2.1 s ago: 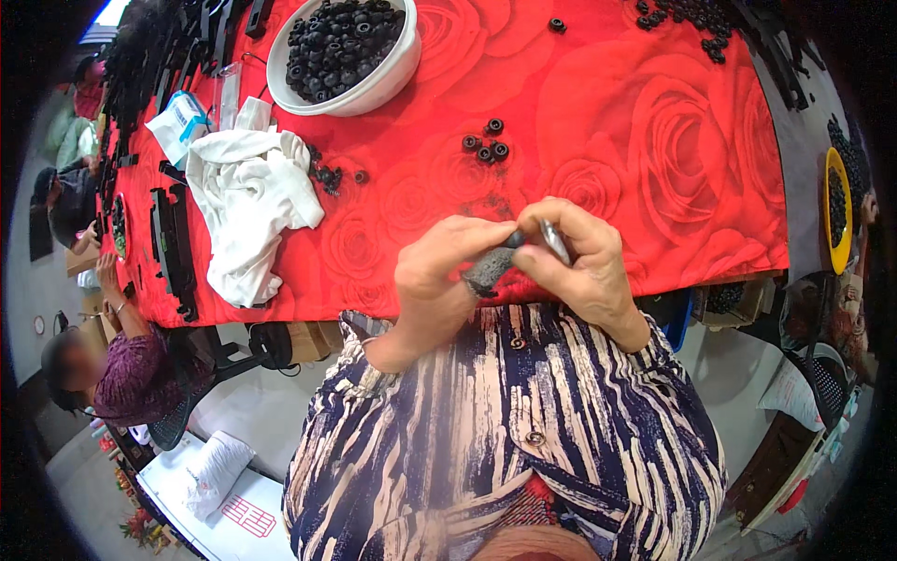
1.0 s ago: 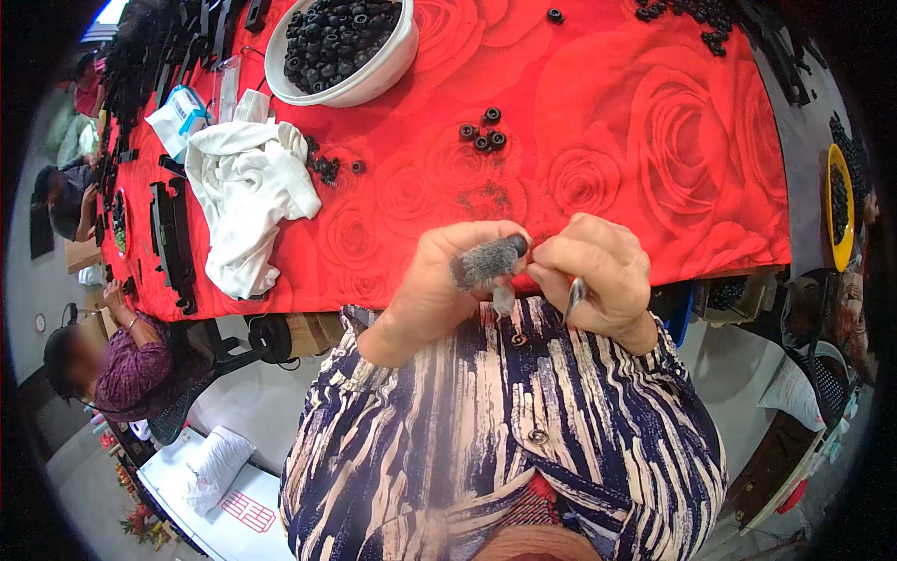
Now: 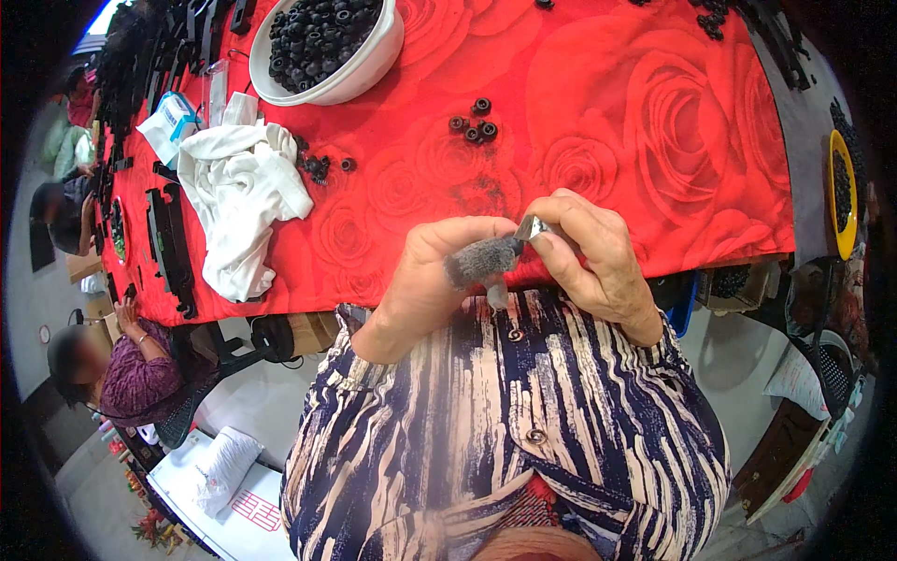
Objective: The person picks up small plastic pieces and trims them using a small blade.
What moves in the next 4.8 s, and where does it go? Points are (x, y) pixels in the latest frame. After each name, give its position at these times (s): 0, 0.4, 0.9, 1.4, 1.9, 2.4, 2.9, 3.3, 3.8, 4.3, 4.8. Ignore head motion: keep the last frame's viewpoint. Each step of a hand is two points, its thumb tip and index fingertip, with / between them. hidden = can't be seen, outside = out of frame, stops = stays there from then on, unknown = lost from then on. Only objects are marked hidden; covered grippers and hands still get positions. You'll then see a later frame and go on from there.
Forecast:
small metal blade: (530, 227) (530, 231) (544, 218) (521, 221) (520, 238) (512, 263) (548, 264) (546, 229) (544, 234) (546, 230) (558, 232)
small black plastic ring: (514, 245) (516, 247) (496, 227) (507, 239) (510, 241) (502, 246) (490, 226) hidden hidden hidden hidden
small black plastic ring: (458, 125) (458, 125) (458, 125) (458, 125) (458, 125) (458, 125) (458, 125) (458, 125) (459, 132) (460, 139) (493, 204)
left hand: (494, 246)/(513, 228) (497, 249)/(518, 237) (475, 227)/(498, 216) (482, 235)/(508, 221) (478, 231)/(503, 219) (485, 238)/(508, 248) (456, 221)/(480, 214) (268, 58)/(258, 24) (454, 137)/(463, 112) (449, 150)/(456, 125) (462, 188)/(491, 183)
right hand: (541, 238)/(533, 222) (540, 240)/(533, 226) (547, 229)/(541, 209) (531, 231)/(523, 216) (527, 253)/(518, 241) (505, 265)/(504, 231) (518, 243)/(531, 236) (528, 219)/(540, 212) (528, 229)/(537, 214) (534, 230)/(537, 211) (516, 229)/(524, 192)

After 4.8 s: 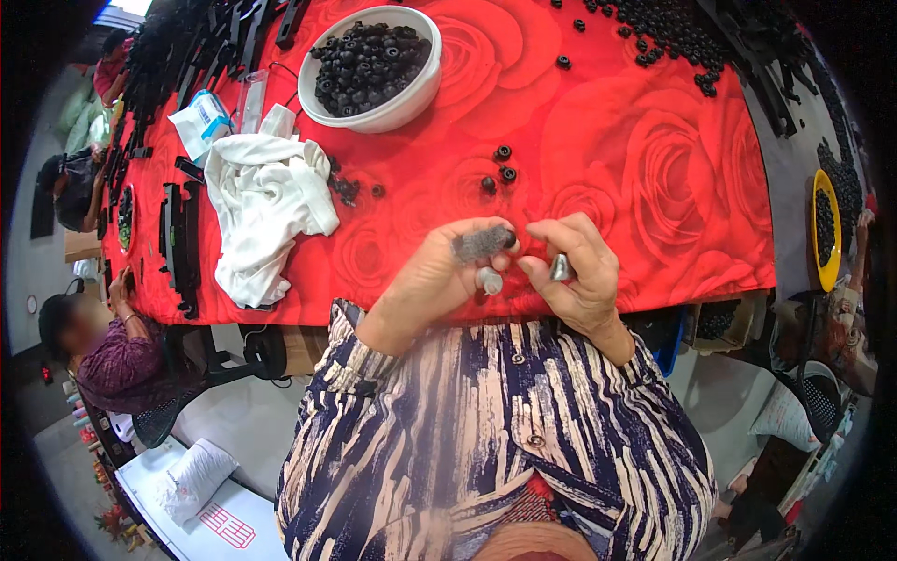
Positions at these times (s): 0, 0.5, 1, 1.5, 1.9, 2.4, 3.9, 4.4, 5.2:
small metal blade: (561, 266) (564, 349) (570, 340) (568, 357) (566, 356) (572, 285) (538, 282) (535, 263) (538, 264)
small black plastic ring: (507, 238) (521, 338) (523, 296) (530, 297) (522, 309) (523, 288) (526, 292) (524, 275) (527, 274)
left hand: (481, 223)/(504, 222) (515, 329)/(521, 333) (509, 295)/(533, 285) (509, 297)/(533, 284) (508, 305)/(530, 295) (511, 295)/(529, 280) (503, 290)/(527, 279) (505, 281)/(523, 265) (505, 279)/(522, 265)
right hand: (524, 263)/(535, 230) (521, 347)/(521, 319) (524, 313)/(529, 284) (529, 322)/(538, 294) (528, 333)/(531, 297) (551, 306)/(555, 264) (546, 287)/(540, 264) (539, 273)/(535, 251) (543, 274)/(540, 255)

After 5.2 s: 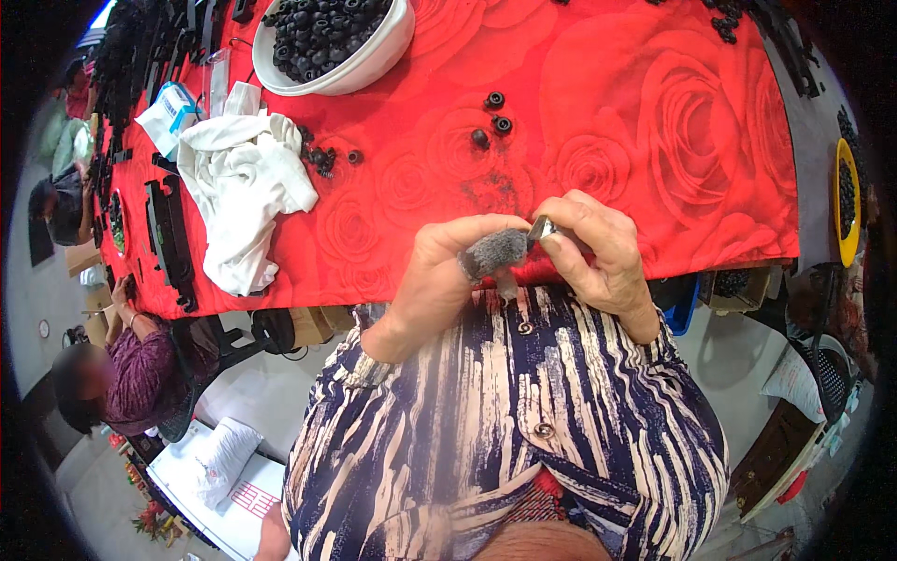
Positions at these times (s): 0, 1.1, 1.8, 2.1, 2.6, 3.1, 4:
small metal blade: (541, 229) (536, 225) (557, 262) (581, 277) (570, 232) (536, 230) (566, 254)
small black plastic ring: (528, 241) (523, 239) (531, 228) (535, 235) (508, 235) (520, 244) (513, 249)
left hand: (504, 247)/(522, 230) (498, 235)/(521, 224) (510, 229)/(524, 233) (510, 233)/(525, 235) (494, 250)/(511, 224) (500, 245)/(515, 227) (482, 246)/(488, 221)
right hand: (547, 239)/(542, 219) (543, 237)/(536, 217) (523, 247)/(534, 213) (525, 249)/(543, 231) (547, 257)/(550, 213) (539, 242)/(536, 220) (511, 268)/(514, 240)

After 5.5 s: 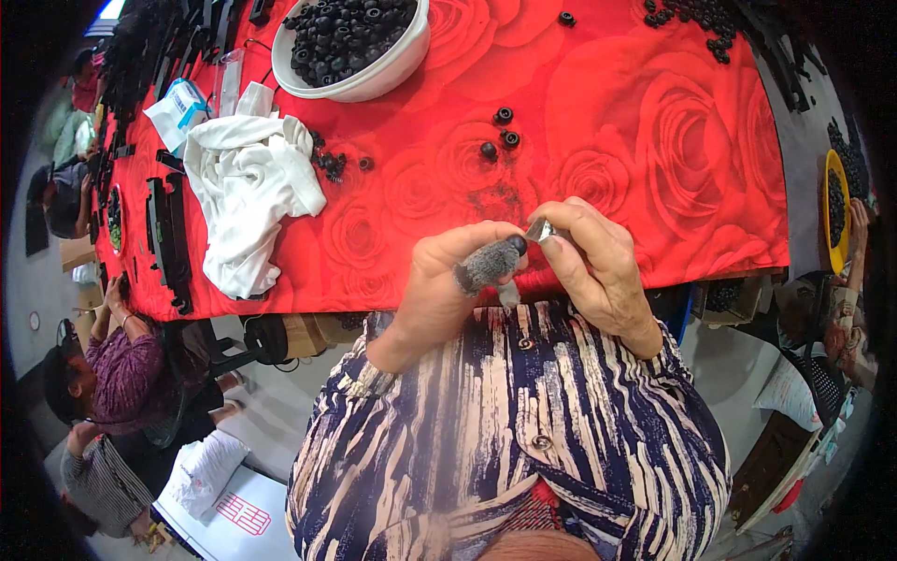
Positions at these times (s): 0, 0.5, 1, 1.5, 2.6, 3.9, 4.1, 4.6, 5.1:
small metal blade: (540, 230) (535, 232) (535, 229) (538, 228) (538, 238) (556, 269) (563, 260) (550, 249) (545, 254)
left hand: (498, 255)/(519, 231) (501, 253)/(520, 231) (499, 247)/(519, 230) (503, 244)/(522, 228) (503, 239)/(531, 241) (500, 232)/(519, 239) (499, 230)/(516, 235) (309, 31)/(310, 9) (471, 161)/(479, 137)
right hand: (548, 239)/(541, 222) (542, 241)/(537, 222) (544, 238)/(534, 222) (545, 239)/(535, 222) (547, 246)/(541, 231) (520, 243)/(526, 229) (522, 243)/(535, 236) (517, 240)/(532, 235) (515, 248)/(530, 236)

